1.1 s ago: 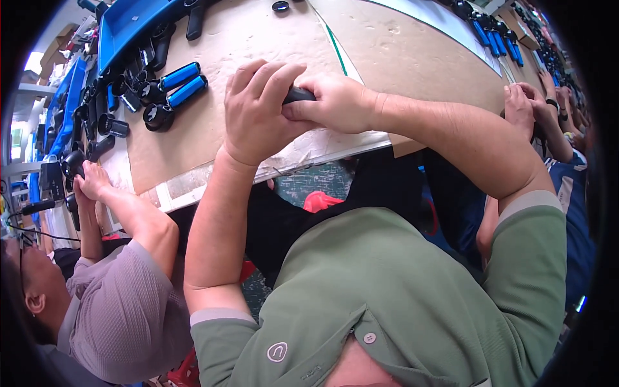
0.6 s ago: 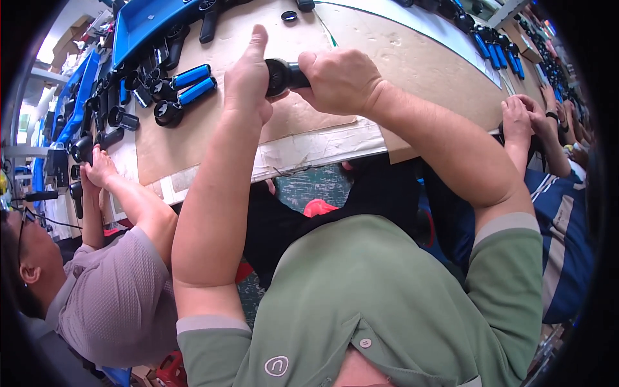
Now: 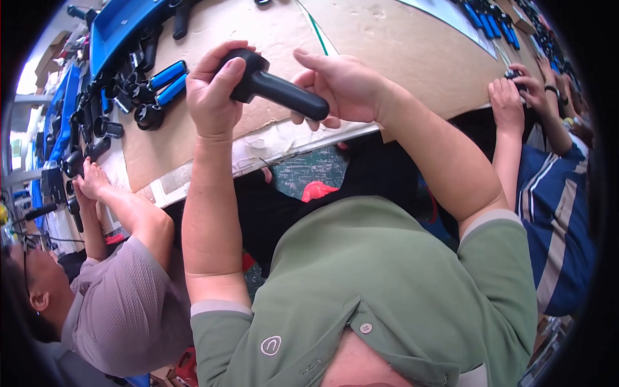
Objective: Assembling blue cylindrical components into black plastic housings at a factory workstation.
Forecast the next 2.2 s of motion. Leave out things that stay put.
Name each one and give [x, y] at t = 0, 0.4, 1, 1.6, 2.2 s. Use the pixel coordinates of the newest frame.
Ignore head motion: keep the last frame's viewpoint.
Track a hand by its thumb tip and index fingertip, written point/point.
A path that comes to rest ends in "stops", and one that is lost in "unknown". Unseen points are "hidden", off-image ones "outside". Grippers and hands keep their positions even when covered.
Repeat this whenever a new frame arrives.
black plastic housing with handle: [271, 87] [272, 93] [256, 76] [255, 69] [262, 113]
left hand: [238, 60]/[244, 43] [243, 67]/[249, 47] [232, 52]/[245, 41] [206, 42]/[235, 39] [221, 69]/[248, 65]
right hand: [291, 58]/[290, 98] [269, 57]/[270, 109] [245, 89]/[267, 94] [259, 83]/[280, 63] [249, 96]/[278, 97]

